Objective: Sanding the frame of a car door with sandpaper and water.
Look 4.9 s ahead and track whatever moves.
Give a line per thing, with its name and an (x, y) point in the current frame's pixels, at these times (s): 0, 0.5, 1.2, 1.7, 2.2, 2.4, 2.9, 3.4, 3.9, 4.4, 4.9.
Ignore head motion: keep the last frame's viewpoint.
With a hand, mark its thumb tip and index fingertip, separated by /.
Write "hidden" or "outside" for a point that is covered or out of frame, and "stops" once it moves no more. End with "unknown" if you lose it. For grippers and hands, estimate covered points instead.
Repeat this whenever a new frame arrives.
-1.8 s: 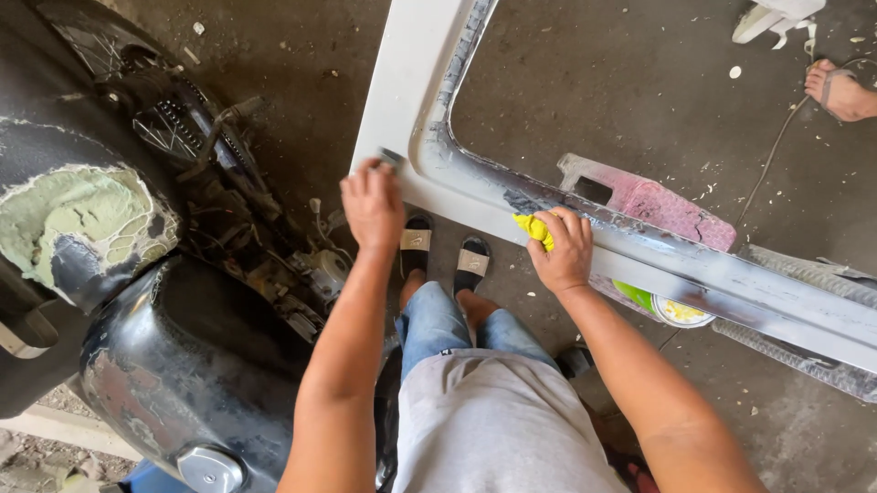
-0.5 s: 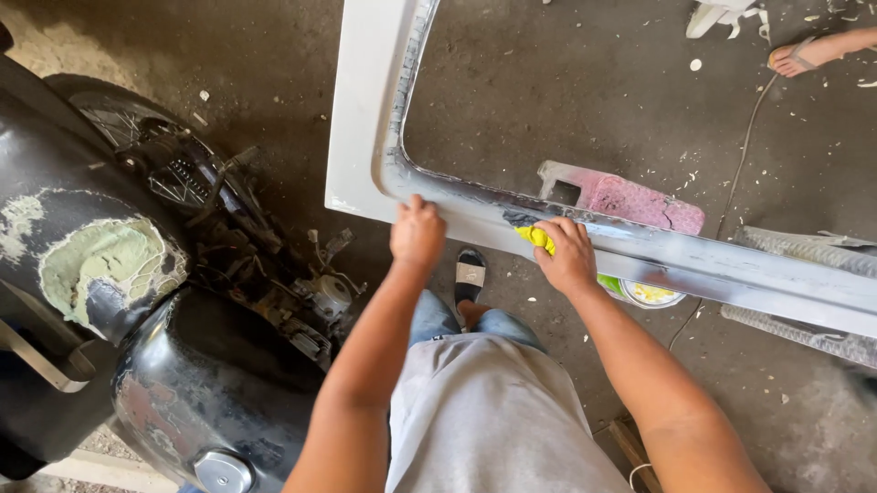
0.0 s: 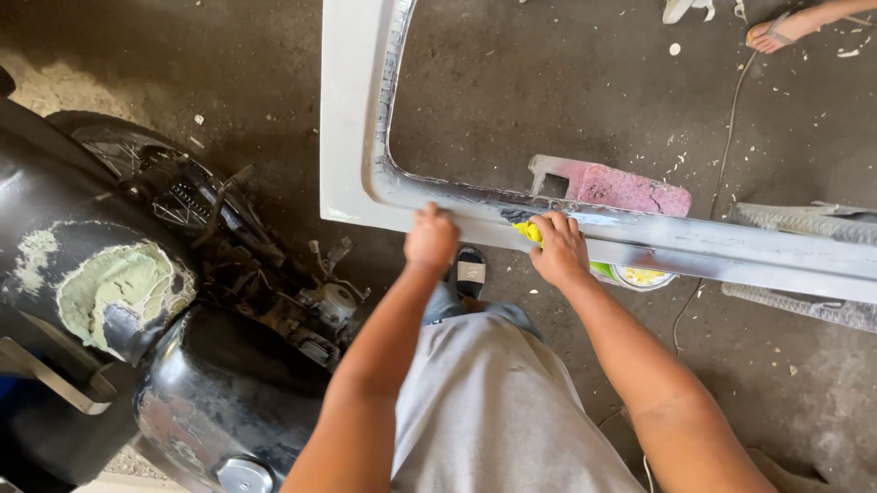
small dark grey sandpaper block: hidden (414, 201) (476, 214) (402, 202) (467, 210) (436, 211) (549, 252) (593, 296) (602, 335) (613, 342) (623, 343)
yellow and grey cloth: (525, 226) (530, 227) (527, 224) (565, 233) (568, 229) (568, 234) (560, 271) stops
left hand: (445, 233)/(443, 232) (438, 219)/(430, 216) (485, 228)/(483, 223) (414, 214)/(406, 211) (468, 228)/(465, 224) (442, 223)/(435, 221) (547, 233)/(554, 244) (578, 300)/(582, 278) (586, 336)/(588, 321) (603, 357)/(598, 344) (609, 352)/(608, 346)
right hand: (533, 251)/(532, 222) (538, 247)/(535, 221) (538, 246)/(532, 218) (580, 255)/(571, 230) (582, 250)/(578, 225) (578, 255)/(579, 223) (567, 263)/(575, 225) (612, 307)/(618, 291) (627, 342)/(632, 318) (619, 348)/(616, 332) (631, 358)/(630, 328)

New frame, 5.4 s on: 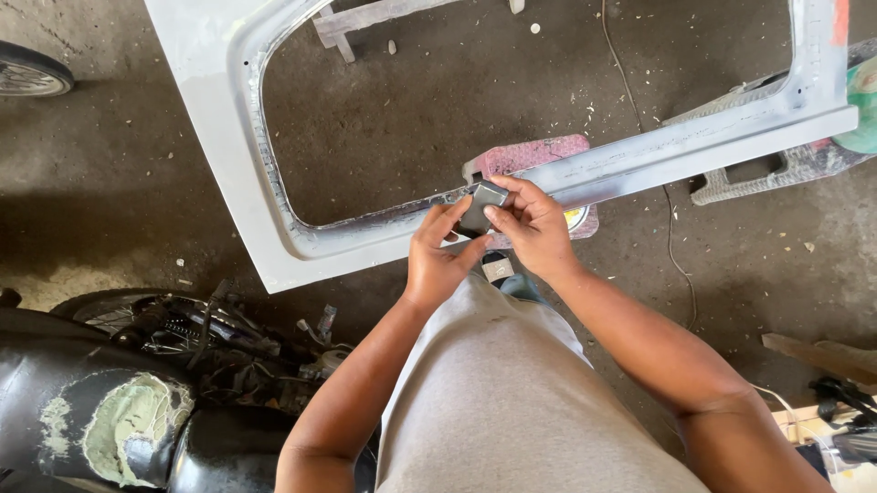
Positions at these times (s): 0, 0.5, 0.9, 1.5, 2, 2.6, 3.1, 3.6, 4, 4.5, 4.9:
small dark grey sandpaper block: (481, 208) (481, 212) (479, 213) (486, 223) (488, 225) (492, 227) (492, 225) (531, 210) (547, 239) (574, 239) (683, 240)
yellow and grey cloth: (471, 199) (471, 199) (471, 199) (471, 199) (471, 199) (471, 199) (471, 199) (471, 199) (481, 224) (530, 229) (661, 231)
left hand: (486, 237)/(472, 196) (485, 234)/(468, 197) (482, 237)/(467, 193) (488, 257)/(462, 175) (496, 260)/(483, 190) (501, 256)/(483, 195) (500, 257)/(481, 199) (486, 241)/(454, 182) (489, 249)/(482, 205) (527, 243)/(527, 218) (674, 248)/(667, 227)
right hand: (489, 212)/(490, 182) (483, 218)/(488, 187) (487, 222)/(489, 190) (504, 215)/(490, 185) (508, 217)/(491, 204) (510, 215)/(497, 204) (511, 215)/(496, 209) (540, 205)/(533, 199) (553, 244)/(549, 237) (579, 235)/(577, 232) (689, 247)/(684, 241)

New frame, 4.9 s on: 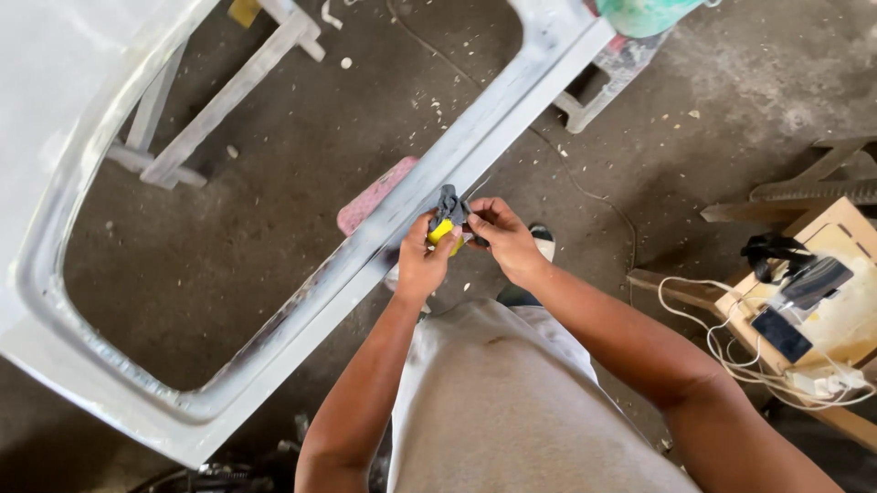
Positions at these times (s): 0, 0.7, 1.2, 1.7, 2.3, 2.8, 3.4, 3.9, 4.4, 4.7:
small dark grey sandpaper block: (469, 216) (641, 84) outside outside outside outside outside outside outside outside
yellow and grey cloth: (447, 219) (695, 82) outside outside outside outside outside outside outside outside
left hand: (457, 232)/(444, 216) (695, 93)/(697, 72) outside outside outside outside outside outside outside outside
right hand: (475, 220)/(472, 215) (711, 88)/(713, 76) outside outside outside outside outside outside outside outside

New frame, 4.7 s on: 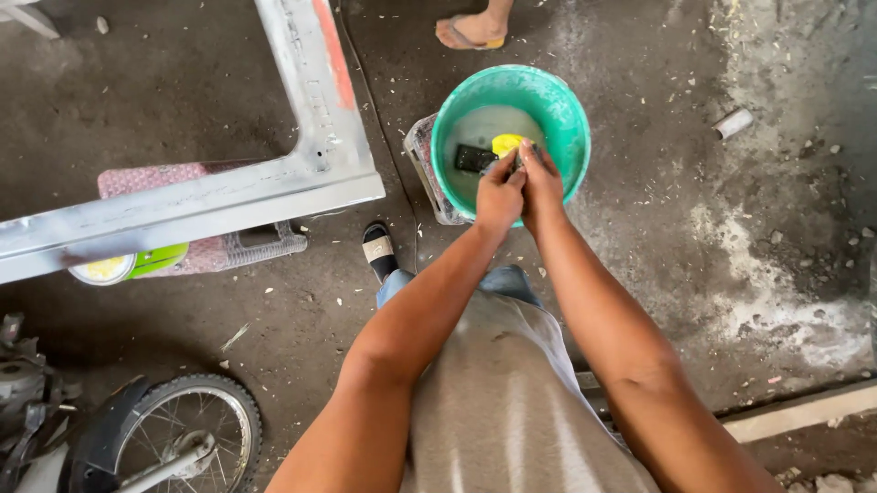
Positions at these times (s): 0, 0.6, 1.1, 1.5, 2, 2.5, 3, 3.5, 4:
small dark grey sandpaper block: (506, 160) (522, 172) (520, 170) (518, 169) (518, 168) (511, 167) (387, 173) (196, 232) (192, 240)
yellow and grey cloth: (508, 148) (532, 160) (521, 180) (525, 164) (529, 176) (528, 175) (423, 157) (292, 174) (267, 190)
left hand: (523, 168)/(518, 149) (523, 182)/(516, 165) (503, 180)/(505, 168) (520, 173)/(519, 158) (522, 174)/(522, 159) (516, 175)/(515, 158) (396, 180)/(392, 164) (200, 234)/(197, 223) (196, 245)/(192, 234)
right hand: (532, 144)/(523, 144) (544, 148)/(536, 151) (548, 149)/(536, 150) (534, 146)/(531, 147) (530, 153)/(534, 147) (533, 172)/(542, 146) (427, 160)/(433, 137) (279, 215)/(272, 181) (291, 213)/(268, 187)

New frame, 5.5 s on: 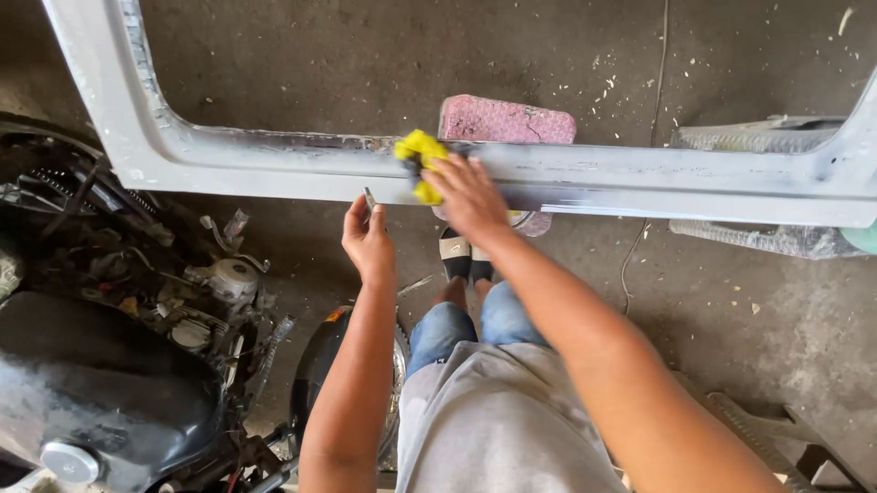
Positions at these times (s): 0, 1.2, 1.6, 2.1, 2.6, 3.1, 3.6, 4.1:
small dark grey sandpaper block: (370, 203) (167, 206) (170, 186) (246, 164) (332, 162) (291, 170) (291, 171) (383, 176)
yellow and grey cloth: (421, 163) (195, 157) (224, 167) (401, 157) (404, 149) (417, 147) (425, 149) (426, 150)
left hand: (377, 208)/(366, 197) (179, 211)/(164, 204) (180, 189)/(162, 178) (260, 172)/(250, 163) (340, 179)/(331, 160) (300, 182)/(292, 169) (305, 191)/(296, 163) (384, 190)/(384, 175)
right hand: (454, 195)/(426, 170) (203, 181)/(180, 158) (249, 192)/(217, 171) (407, 190)/(399, 157) (417, 178)/(407, 146) (438, 176)/(423, 147) (442, 182)/(430, 147) (444, 182)/(433, 148)

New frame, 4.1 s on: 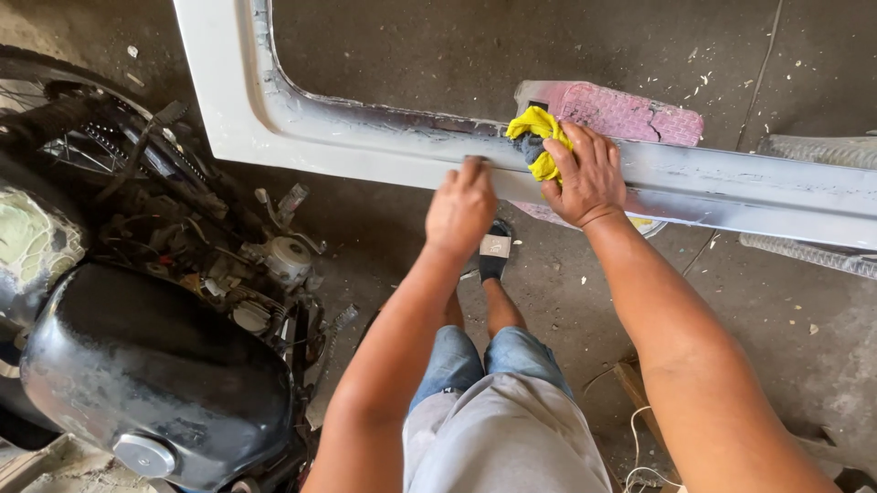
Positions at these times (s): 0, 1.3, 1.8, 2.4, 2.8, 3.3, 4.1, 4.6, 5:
small dark grey sandpaper block: (478, 164) (451, 156) (535, 161) (317, 144) (430, 155) (482, 174) (227, 147) (177, 145) (242, 139)
yellow and grey cloth: (537, 141) (540, 136) (548, 129) (549, 127) (547, 126) (543, 128) (432, 122) stops
left hand: (478, 181)/(479, 163) (453, 183)/(458, 158) (547, 192)/(543, 179) (338, 155)/(321, 135) (420, 188)/(420, 153) (458, 200)/(464, 165) (258, 162)/(241, 142) (209, 162)/(182, 142) (255, 166)/(243, 137)
right hand: (548, 180)/(549, 140) (550, 173)/(551, 136) (555, 157)/(565, 125) (554, 169)/(563, 126) (552, 167)/(560, 126) (549, 168)/(558, 125) (442, 160)/(432, 122) stops

